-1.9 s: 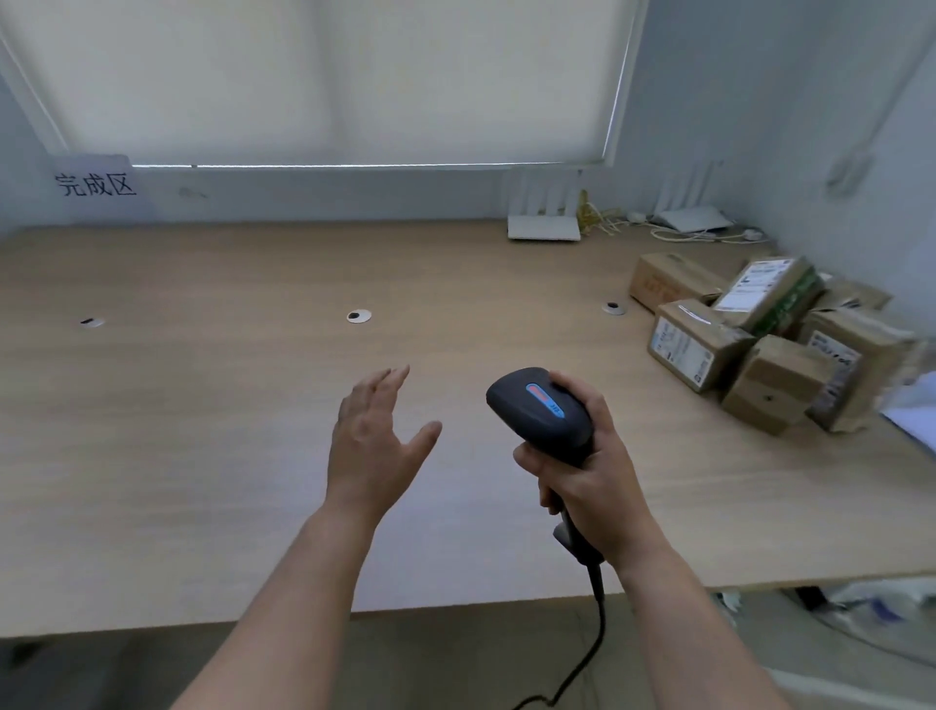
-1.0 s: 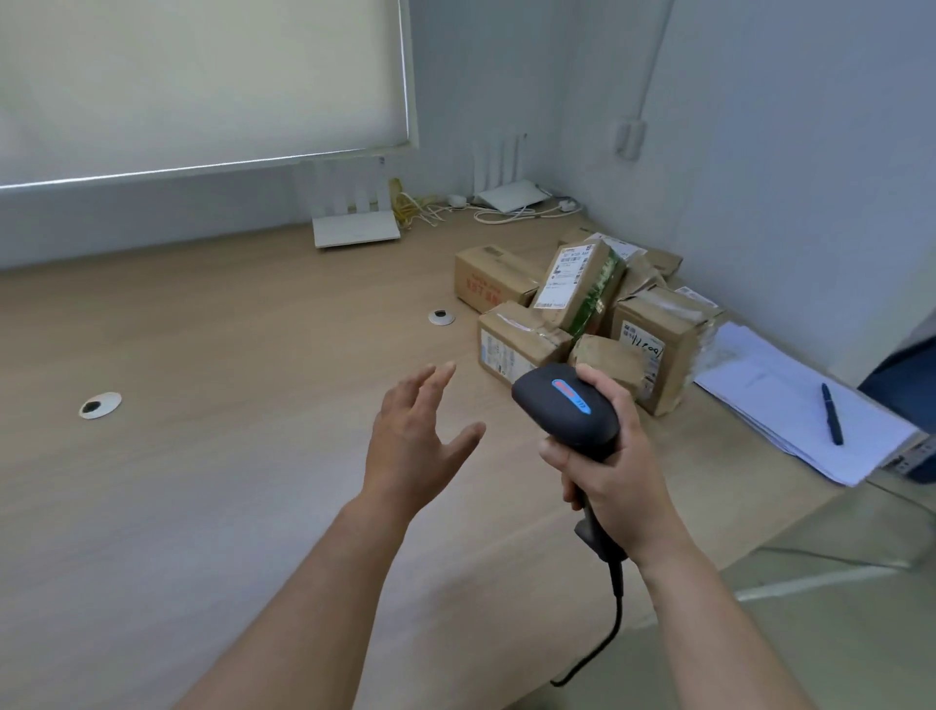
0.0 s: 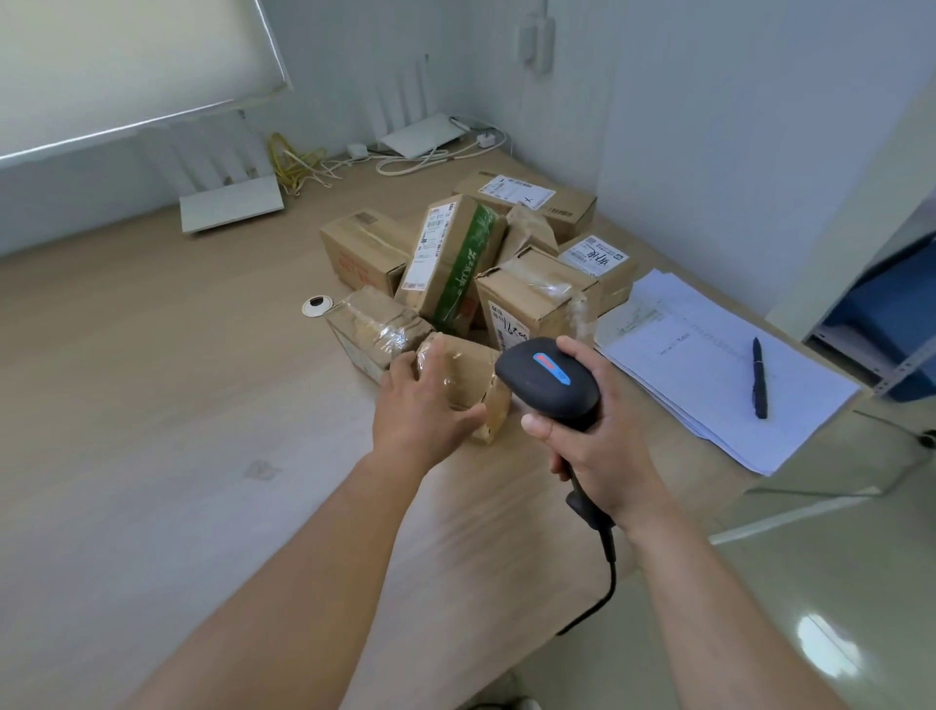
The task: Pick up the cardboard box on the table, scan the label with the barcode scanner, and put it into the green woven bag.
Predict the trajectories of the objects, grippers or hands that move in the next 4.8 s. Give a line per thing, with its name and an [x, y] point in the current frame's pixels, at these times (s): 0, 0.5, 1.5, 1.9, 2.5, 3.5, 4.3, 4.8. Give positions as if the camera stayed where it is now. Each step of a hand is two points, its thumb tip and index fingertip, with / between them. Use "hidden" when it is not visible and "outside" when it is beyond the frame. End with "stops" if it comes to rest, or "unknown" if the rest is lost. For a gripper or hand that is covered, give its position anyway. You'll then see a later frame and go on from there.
black barcode scanner: [556, 391] [516, 435] [570, 450] [507, 465] [271, 592] outside hidden hidden
small cardboard box with two white labels: [468, 384] [432, 447] [484, 486] [401, 471] [192, 498] outside hidden hidden
left hand: [481, 401]/[440, 328] [440, 513]/[361, 412] [496, 472]/[455, 432] [382, 495]/[337, 421] [144, 546]/[79, 464] outside unknown
right hand: [528, 420]/[554, 344] [485, 464]/[510, 384] [533, 478]/[572, 397] [472, 496]/[502, 408] [258, 622]/[236, 529] outside unknown

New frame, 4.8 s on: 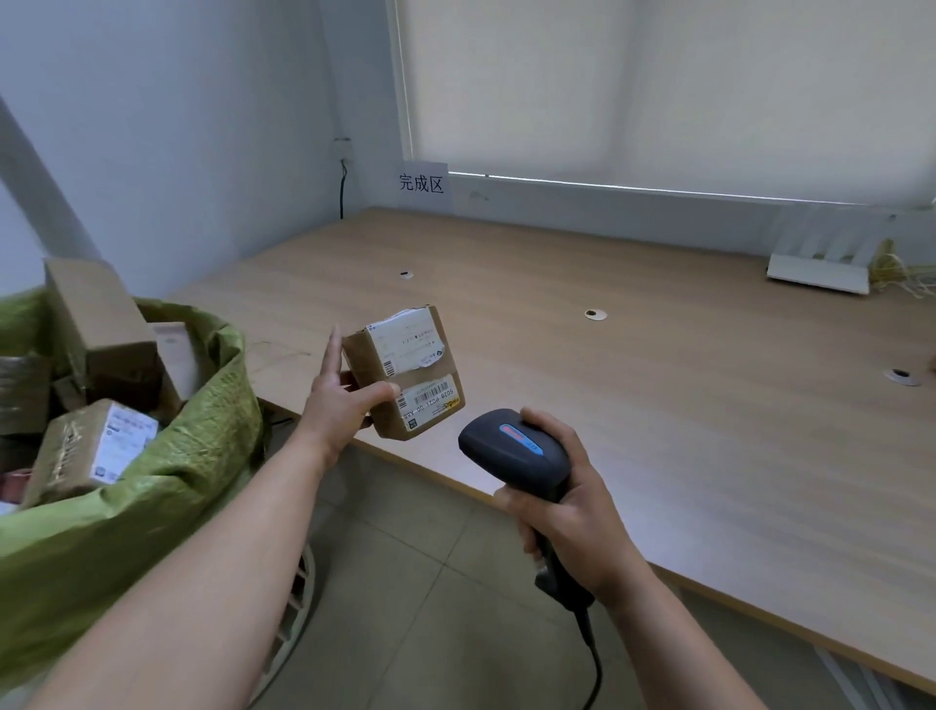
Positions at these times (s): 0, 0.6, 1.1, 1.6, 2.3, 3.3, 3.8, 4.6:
black barcode scanner: [526, 460] [467, 402] [326, 363] [135, 358] [188, 360] [675, 420] outside outside
small cardboard box with two white labels: [405, 372] [365, 353] [225, 337] outside outside hidden hidden hidden
left hand: [395, 389]/[337, 326] [364, 368]/[307, 313] [240, 358]/[160, 306] [7, 390]/outside [101, 377]/[41, 336] [542, 405]/[520, 342] [785, 454]/[768, 382] outside
right hand: [502, 495]/[516, 415] [442, 437]/[457, 361] [312, 399]/[310, 327] [129, 396]/[110, 328] [179, 393]/[170, 331] [640, 455]/[673, 377] outside outside

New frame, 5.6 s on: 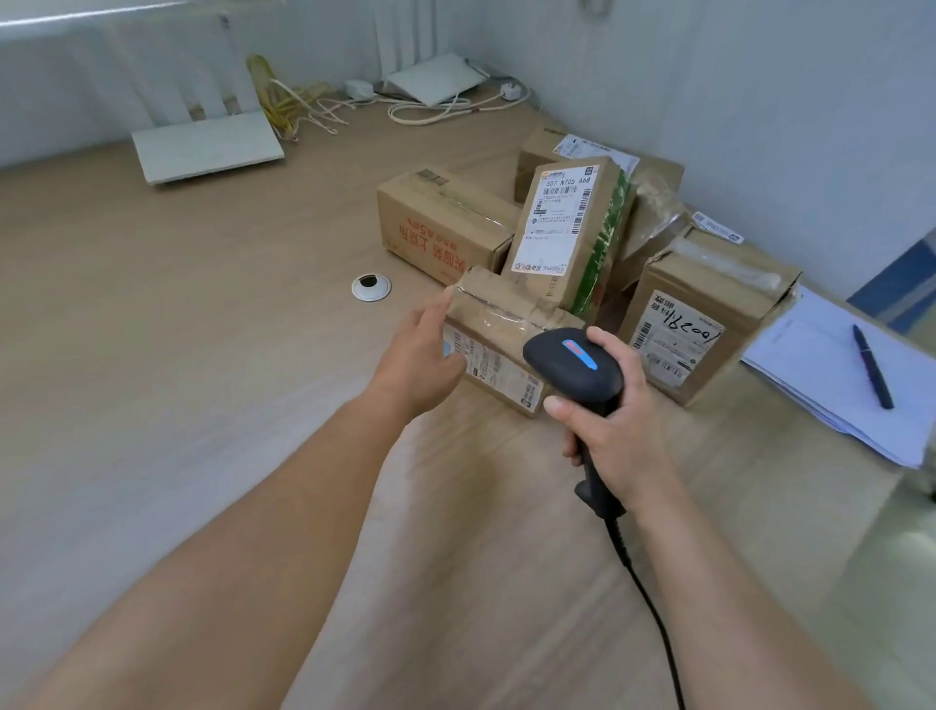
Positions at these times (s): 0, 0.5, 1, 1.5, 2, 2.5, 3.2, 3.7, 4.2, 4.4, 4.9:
black barcode scanner: [582, 376] [610, 403] [644, 433] [655, 501] outside outside hidden hidden hidden hidden hidden
taped cardboard box with blue-marked label: [505, 337] [490, 406] [505, 408] [469, 419] [367, 573] outside hidden hidden hidden hidden hidden
left hand: [454, 352]/[449, 281] [477, 434]/[434, 370] [501, 438]/[486, 352] [472, 482]/[403, 395] [389, 700]/[281, 620] outside unknown
right hand: [547, 401]/[581, 330] [572, 428]/[606, 355] [601, 463]/[641, 380] [605, 544]/[646, 437] outside/[643, 666] outside unknown

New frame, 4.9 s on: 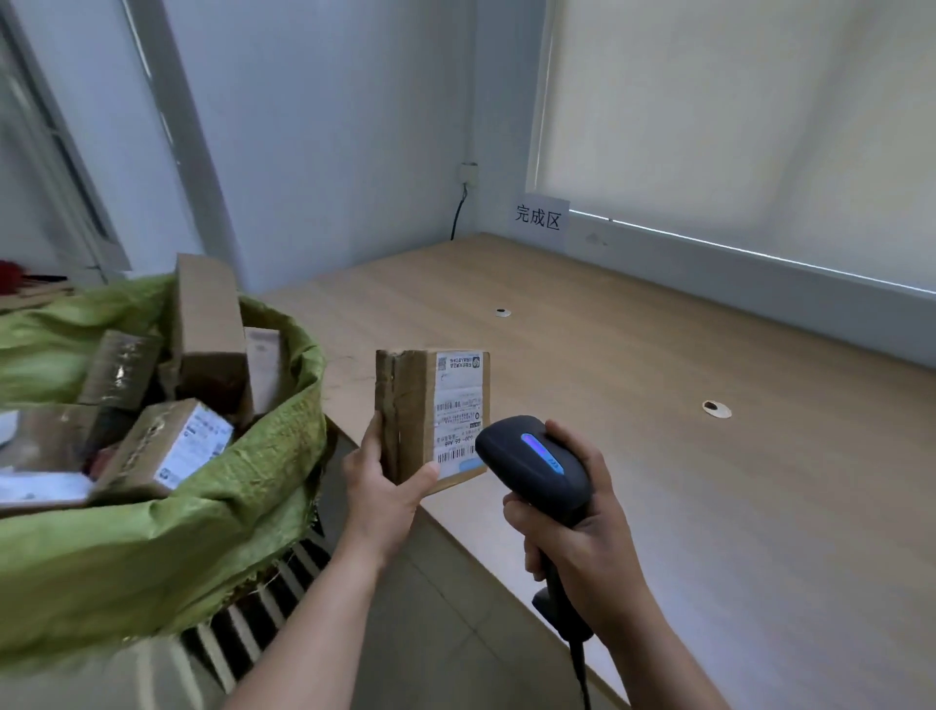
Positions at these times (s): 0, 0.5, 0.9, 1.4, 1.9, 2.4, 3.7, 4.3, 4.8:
black barcode scanner: [544, 474] [394, 478] [194, 421] [136, 362] [258, 379] [481, 472] outside hidden hidden
taped cardboard box with blue-marked label: [433, 417] [261, 427] [110, 406] [117, 373] [101, 401] [101, 401] hidden hidden hidden
left hand: [440, 465]/[390, 408] [262, 497]/[170, 435] [86, 450]/outside [85, 379]/[16, 344] [215, 388]/[184, 346] [402, 459]/[377, 401] outside outside outside
right hand: [511, 513]/[537, 430] [362, 528]/[380, 429] [165, 476]/[175, 378] [117, 405]/[125, 327] [238, 413]/[251, 346] [448, 510]/[479, 424] outside unknown

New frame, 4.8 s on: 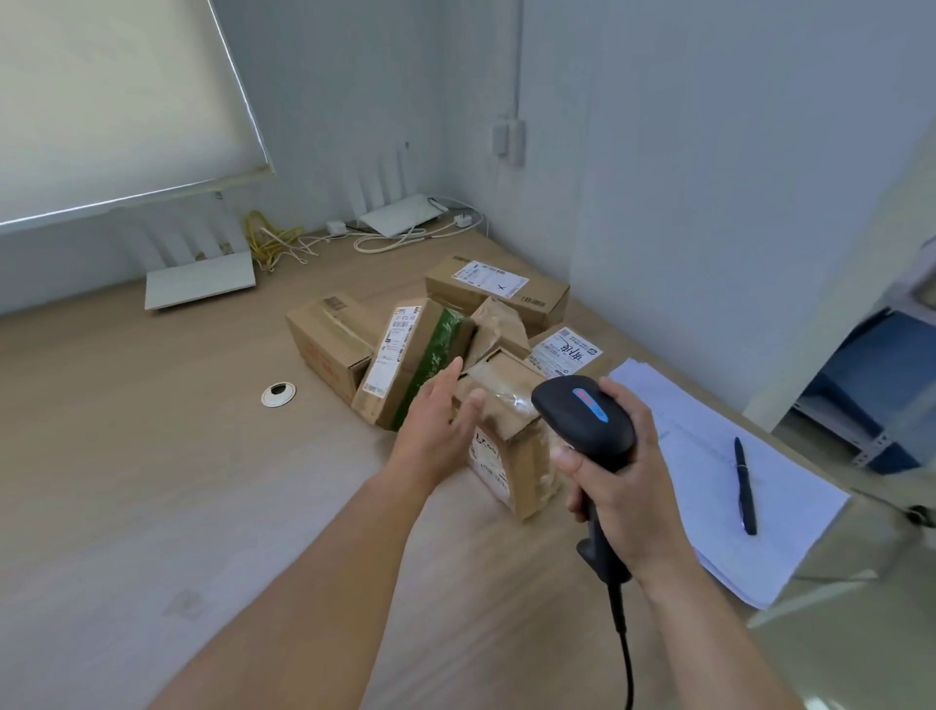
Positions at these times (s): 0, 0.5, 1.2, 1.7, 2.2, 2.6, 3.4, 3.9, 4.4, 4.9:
black barcode scanner: [592, 427] [516, 466] [324, 560] [400, 523] [330, 559] [124, 708] outside outside hidden hidden
cardboard box with handwritten 100291 label: [510, 435] [450, 484] [356, 570] [384, 556] [285, 541] [122, 541] outside outside outside hidden
left hand: [479, 387]/[457, 351] [404, 441]/[382, 411] [269, 553]/[263, 523] [372, 580]/[342, 489] [222, 622]/[202, 530] outside outside outside unknown
right hand: [556, 452]/[589, 383] [477, 496]/[508, 415] [270, 603]/[313, 502] [361, 558]/[388, 472] [285, 611]/[312, 504] outside/[78, 646] outside outside unknown

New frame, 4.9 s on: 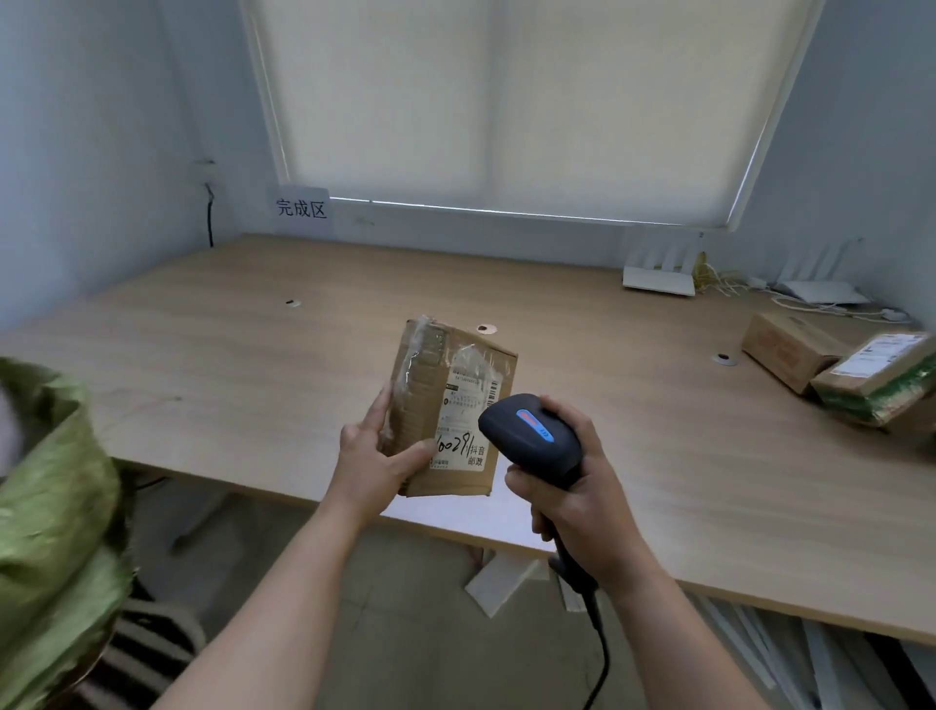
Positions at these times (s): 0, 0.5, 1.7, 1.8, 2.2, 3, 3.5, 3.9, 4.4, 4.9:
black barcode scanner: [541, 445] [141, 375] outside outside outside [333, 422] [645, 460] [826, 468] outside outside
cardboard box with handwritten 100291 label: [448, 410] [88, 354] outside outside outside hidden hidden hidden hidden hidden
left hand: [432, 438]/[387, 372] [33, 402]/outside outside outside outside [258, 449]/[241, 391] [522, 465]/[508, 404] [674, 455]/[665, 398] [798, 399]/[789, 355] [856, 372]/[846, 339]
right hand: [507, 479]/[534, 402] [109, 425]/[123, 329] outside outside outside [300, 459]/[328, 380] [604, 484]/[645, 416] [776, 482]/[836, 424] [886, 406]/outside [928, 387]/outside

